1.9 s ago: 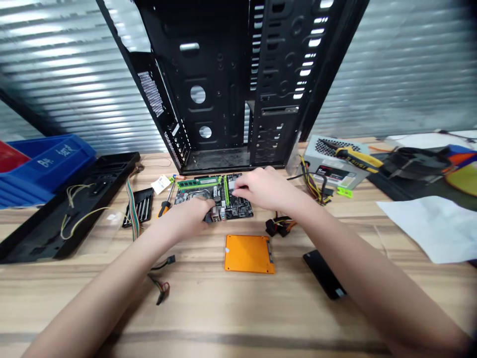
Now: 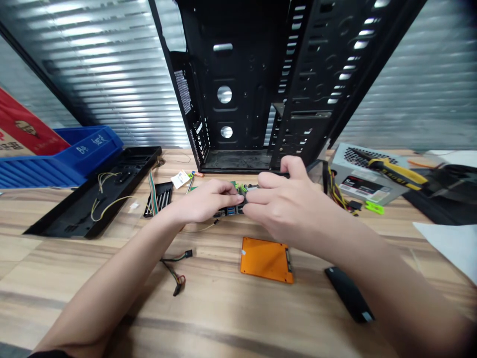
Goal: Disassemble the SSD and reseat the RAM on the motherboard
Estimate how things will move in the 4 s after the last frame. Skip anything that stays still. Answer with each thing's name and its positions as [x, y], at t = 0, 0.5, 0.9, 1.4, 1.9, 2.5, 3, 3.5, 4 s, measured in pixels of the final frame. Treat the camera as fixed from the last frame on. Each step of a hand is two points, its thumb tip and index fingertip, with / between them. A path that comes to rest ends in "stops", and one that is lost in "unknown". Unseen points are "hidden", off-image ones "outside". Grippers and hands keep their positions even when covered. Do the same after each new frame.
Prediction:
black SATA data cable: [323, 165] [324, 166] [327, 166] [320, 169] [317, 171] [282, 189] [325, 165] [339, 165] [365, 156]
right hand: [256, 203]/[262, 222] [246, 216]/[243, 228] [256, 202]/[257, 214] [239, 206]/[245, 220] [236, 206]/[242, 220] [277, 190]/[271, 187] [313, 173]/[314, 175] [323, 174]/[319, 176] [337, 162]/[339, 165]

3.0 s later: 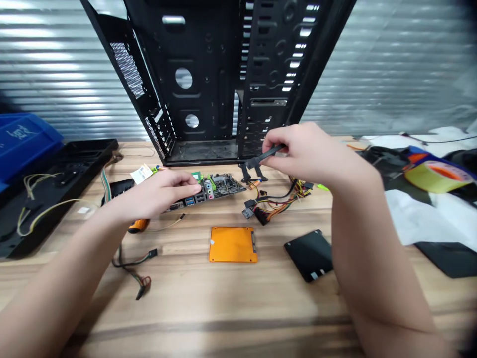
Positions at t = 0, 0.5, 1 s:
black SATA data cable: [276, 151] [285, 150] [304, 141]
left hand: [202, 187]/[195, 195] [203, 192]/[196, 199] [211, 200]/[200, 206]
right hand: [266, 160]/[267, 162] [273, 160]/[271, 162] [283, 148]/[285, 151]

